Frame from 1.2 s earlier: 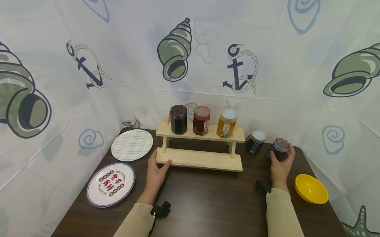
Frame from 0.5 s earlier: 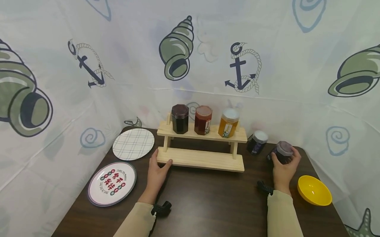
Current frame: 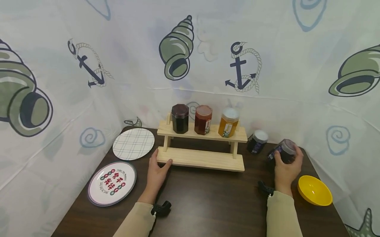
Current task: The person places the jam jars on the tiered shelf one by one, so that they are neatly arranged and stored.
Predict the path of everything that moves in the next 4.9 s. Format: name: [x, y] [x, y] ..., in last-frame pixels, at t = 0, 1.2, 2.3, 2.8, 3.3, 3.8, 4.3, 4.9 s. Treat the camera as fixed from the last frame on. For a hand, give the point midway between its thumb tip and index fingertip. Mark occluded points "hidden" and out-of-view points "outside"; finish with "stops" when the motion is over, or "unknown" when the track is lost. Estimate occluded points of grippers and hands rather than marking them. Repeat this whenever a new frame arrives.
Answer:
dark jam jar with purple lid: [283, 152] [277, 141] [233, 146] [215, 152] [211, 154] [209, 154] [205, 153] [203, 151]
right hand: [281, 147] [274, 137] [231, 144] [212, 151] [208, 153] [206, 152] [202, 152] [200, 151]

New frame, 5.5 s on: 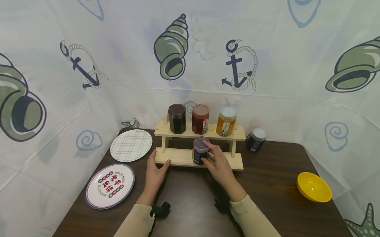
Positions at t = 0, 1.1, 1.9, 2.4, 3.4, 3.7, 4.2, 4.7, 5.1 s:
dark jam jar with white lid: [255, 140] [255, 140] [255, 140] [255, 140] [255, 140] [255, 140] [256, 143] [256, 147] [257, 149]
right hand: [197, 150] [239, 133] [261, 131] [257, 133] [250, 136] [250, 136] [251, 139] [251, 144] [251, 147]

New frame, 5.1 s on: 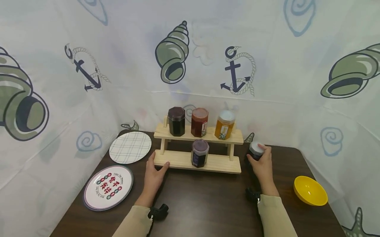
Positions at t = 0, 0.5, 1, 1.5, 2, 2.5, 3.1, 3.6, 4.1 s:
dark jam jar with white lid: [255, 152] [257, 154] [259, 152] [249, 149] [235, 152] [229, 156] [225, 156] stops
right hand: [249, 150] [250, 150] [253, 146] [244, 146] [231, 149] [224, 153] [221, 154] stops

